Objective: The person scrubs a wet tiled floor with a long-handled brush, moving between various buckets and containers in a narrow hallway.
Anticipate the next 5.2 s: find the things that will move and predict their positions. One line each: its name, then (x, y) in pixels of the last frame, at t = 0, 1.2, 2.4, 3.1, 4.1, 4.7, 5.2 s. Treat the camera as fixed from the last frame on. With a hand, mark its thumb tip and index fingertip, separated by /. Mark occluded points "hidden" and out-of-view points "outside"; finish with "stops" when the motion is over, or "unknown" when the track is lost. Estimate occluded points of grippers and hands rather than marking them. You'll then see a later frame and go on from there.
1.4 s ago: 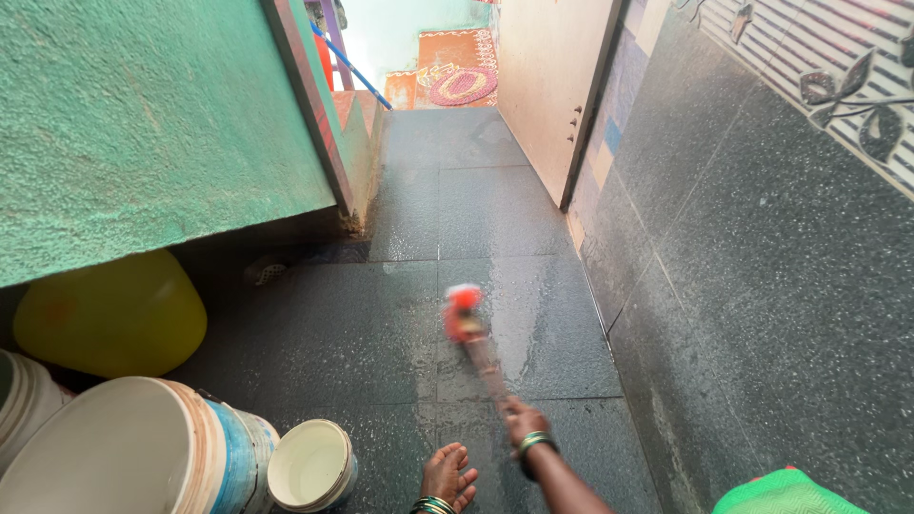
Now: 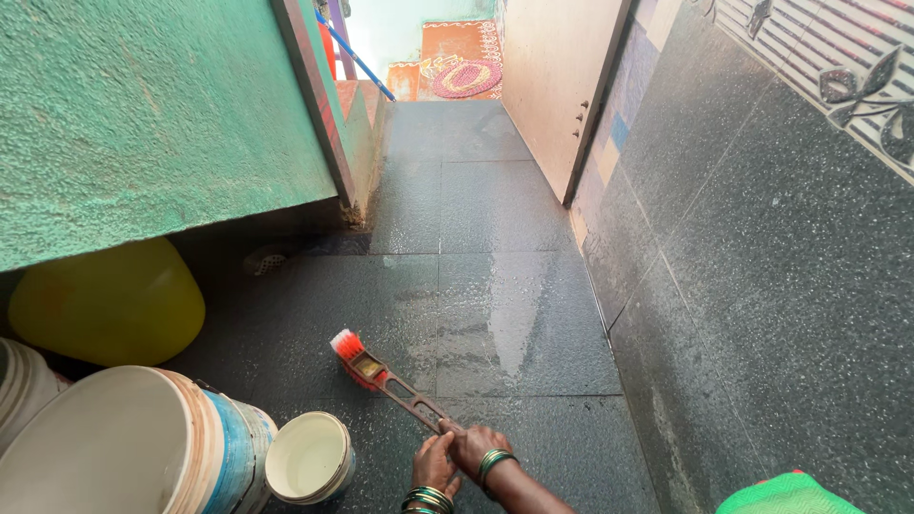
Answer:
long-handled scrub brush with red and white bristles: (391, 384) (532, 339) (424, 364) (395, 381) (428, 345) (383, 375) (529, 320)
right hand: (445, 432)/(448, 435) (538, 394)/(542, 408) (473, 429)/(474, 425) (456, 443)/(450, 426) (473, 391)/(489, 411) (442, 430)/(456, 431) (538, 372)/(536, 382)

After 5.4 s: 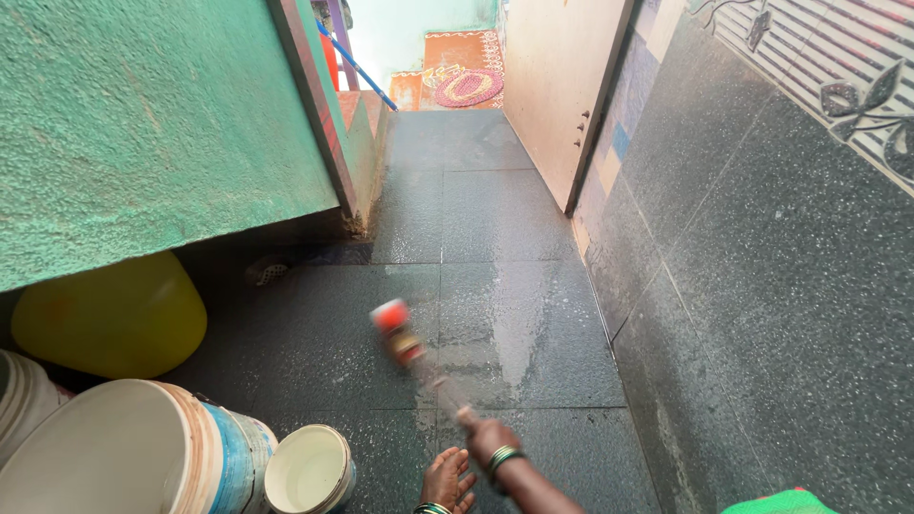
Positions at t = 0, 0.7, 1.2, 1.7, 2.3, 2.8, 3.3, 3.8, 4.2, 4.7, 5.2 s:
long-handled scrub brush with red and white bristles: (421, 366) (493, 343) (511, 341) (398, 387) (502, 338) (499, 343) (411, 376) (560, 344) (394, 391) (532, 352) (466, 362)
right hand: (463, 418)/(476, 437) (512, 401)/(514, 436) (533, 401)/(538, 424) (456, 432)/(478, 453) (520, 386)/(521, 424) (525, 394)/(532, 430) (461, 425)/(478, 460) (562, 391)/(551, 435) (450, 449)/(474, 462) (543, 410)/(541, 453) (504, 418)/(520, 455)

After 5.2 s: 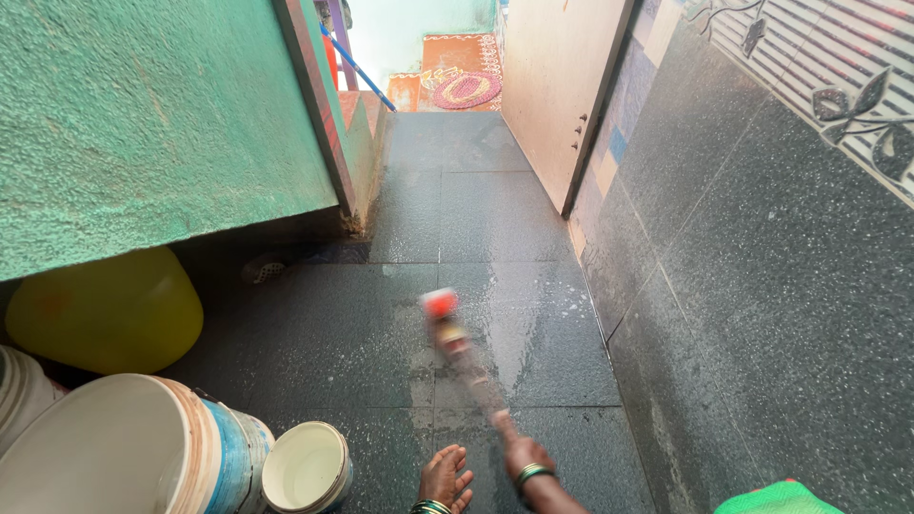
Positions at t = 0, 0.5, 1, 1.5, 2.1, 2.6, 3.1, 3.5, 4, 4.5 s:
long-handled scrub brush with red and white bristles: (464, 360) (411, 381) (548, 347) (392, 407) (432, 382) (563, 348) (401, 398) (566, 346) (408, 379) (490, 358)
right hand: (502, 415)/(516, 452) (470, 454)/(480, 448) (556, 405)/(556, 449) (464, 473)/(483, 469) (482, 449)/(501, 467) (545, 416)/(558, 423) (470, 475)/(472, 454) (550, 398)/(551, 432) (464, 437)/(481, 433) (503, 423)/(512, 452)

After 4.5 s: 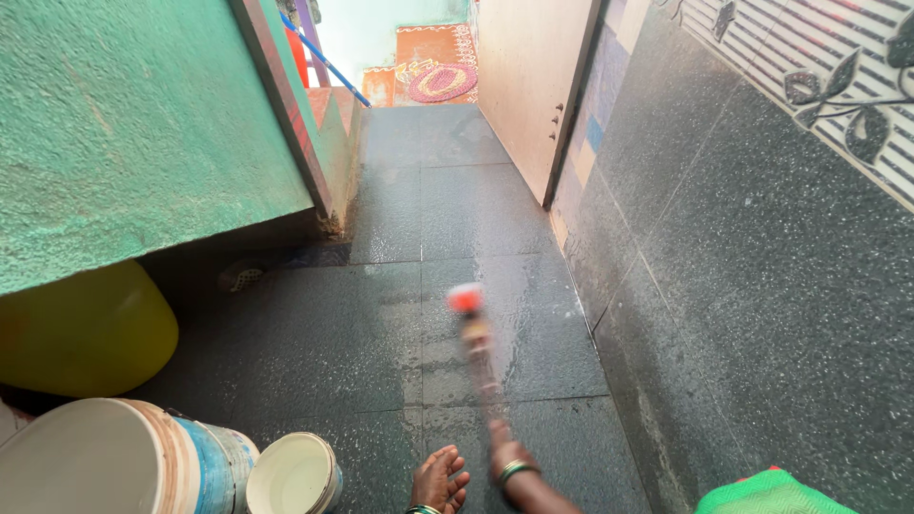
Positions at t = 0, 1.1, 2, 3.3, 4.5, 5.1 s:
long-handled scrub brush with red and white bristles: (478, 356) (401, 382) (431, 370) (434, 396) (465, 363) (374, 400)
left hand: (450, 449)/(451, 449) (441, 447)/(444, 445) (444, 447)/(446, 444) (446, 449)/(448, 447) (445, 449)/(446, 448) (421, 446)/(420, 450)
right hand: (494, 421)/(504, 449) (464, 449)/(452, 427) (474, 431)/(483, 438) (484, 493)/(489, 469) (491, 437)/(494, 419) (415, 480)/(405, 444)

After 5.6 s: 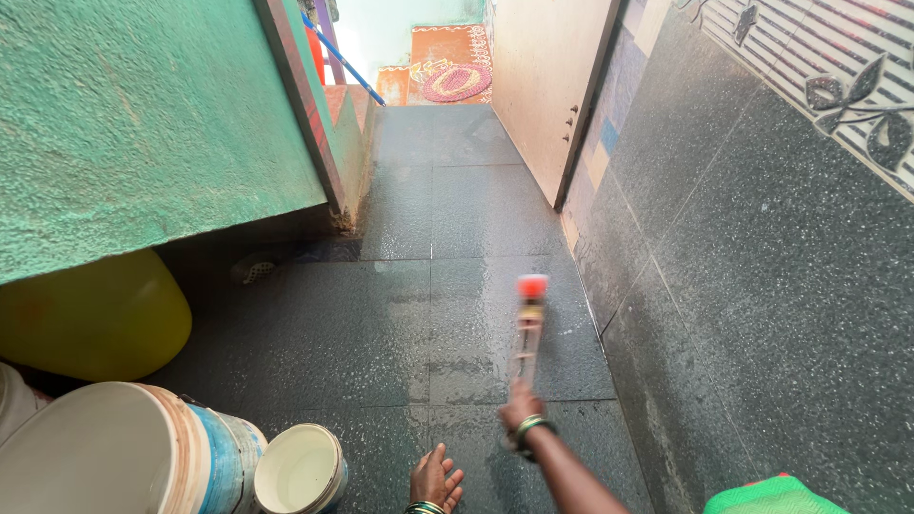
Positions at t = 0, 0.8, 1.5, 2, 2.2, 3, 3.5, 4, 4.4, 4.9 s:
long-handled scrub brush with red and white bristles: (527, 340) (400, 378) (474, 390) (364, 390) (474, 390) (521, 379) (383, 370) (386, 374) (497, 382) (361, 382)
left hand: (438, 444)/(436, 452) (411, 439)/(420, 440) (478, 483)/(453, 432) (391, 460)/(368, 443) (473, 474)/(461, 439) (516, 475)/(497, 435) (407, 442)/(391, 442) (400, 449)/(390, 455) (481, 479)/(463, 447) (384, 455)/(363, 443)
right hand: (509, 403)/(514, 395) (419, 446)/(426, 429) (450, 394)/(450, 384) (517, 370)/(514, 355) (487, 412)/(482, 397) (487, 386)/(489, 372) (488, 379)/(491, 362) (489, 370)/(491, 354) stops

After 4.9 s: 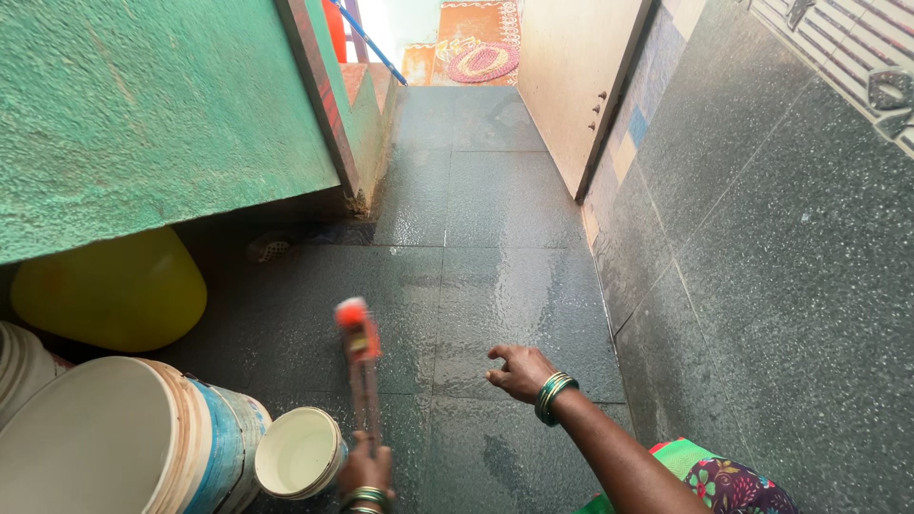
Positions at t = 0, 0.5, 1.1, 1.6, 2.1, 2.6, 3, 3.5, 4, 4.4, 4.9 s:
long-handled scrub brush with red and white bristles: (361, 371) (427, 362) (494, 365) (448, 357) (359, 360) (519, 370) (371, 363) (421, 358) (524, 379) (366, 364) (431, 358)
left hand: (380, 446)/(360, 432) (418, 447)/(408, 438) (477, 456)/(462, 425) (447, 442)/(435, 436) (373, 428)/(353, 412) (483, 459)/(476, 436) (392, 438)/(368, 414) (410, 440)/(396, 419) (484, 475)/(479, 444) (382, 438)/(354, 413) (419, 443)/(407, 427)
right hand: (487, 374)/(492, 356) (488, 374)/(495, 358) (489, 385)/(492, 370) (491, 388)/(491, 368) (495, 386)/(496, 366) (492, 389)/(493, 367) (494, 389)/(492, 368) (496, 390)/(493, 374) stops

